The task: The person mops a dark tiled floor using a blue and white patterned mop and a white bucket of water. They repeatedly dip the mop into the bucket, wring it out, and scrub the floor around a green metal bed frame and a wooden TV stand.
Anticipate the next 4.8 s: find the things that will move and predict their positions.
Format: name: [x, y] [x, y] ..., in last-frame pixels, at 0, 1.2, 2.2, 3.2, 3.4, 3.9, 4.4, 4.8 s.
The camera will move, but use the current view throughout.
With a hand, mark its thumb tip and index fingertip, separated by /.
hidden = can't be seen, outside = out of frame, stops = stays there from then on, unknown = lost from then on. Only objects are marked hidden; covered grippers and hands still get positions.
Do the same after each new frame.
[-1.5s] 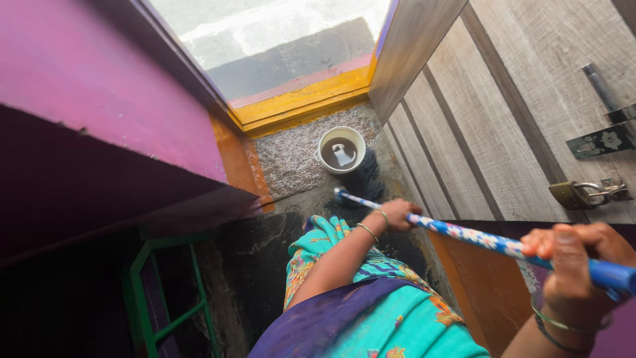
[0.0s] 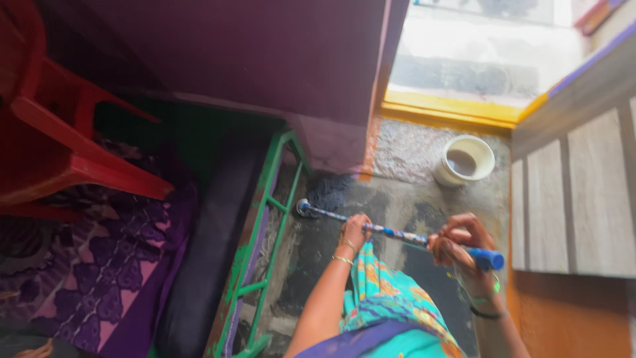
blue and white patterned mop: [370, 228] [455, 248] [409, 193] [411, 200] [411, 203] [409, 206] [397, 217] [404, 246]
left hand: [368, 226]/[368, 222] [482, 263]/[480, 254] [421, 201]/[417, 197] [422, 212]/[417, 205] [422, 218]/[418, 209] [431, 227]/[429, 219] [424, 239]/[422, 230] [462, 297]/[456, 282]
right hand: [447, 237]/[449, 228] outside [587, 248]/[581, 238] [545, 240]/[533, 227] [543, 255]/[527, 240] [530, 264]/[537, 250] [520, 302]/[512, 279] [552, 357]/[549, 339]

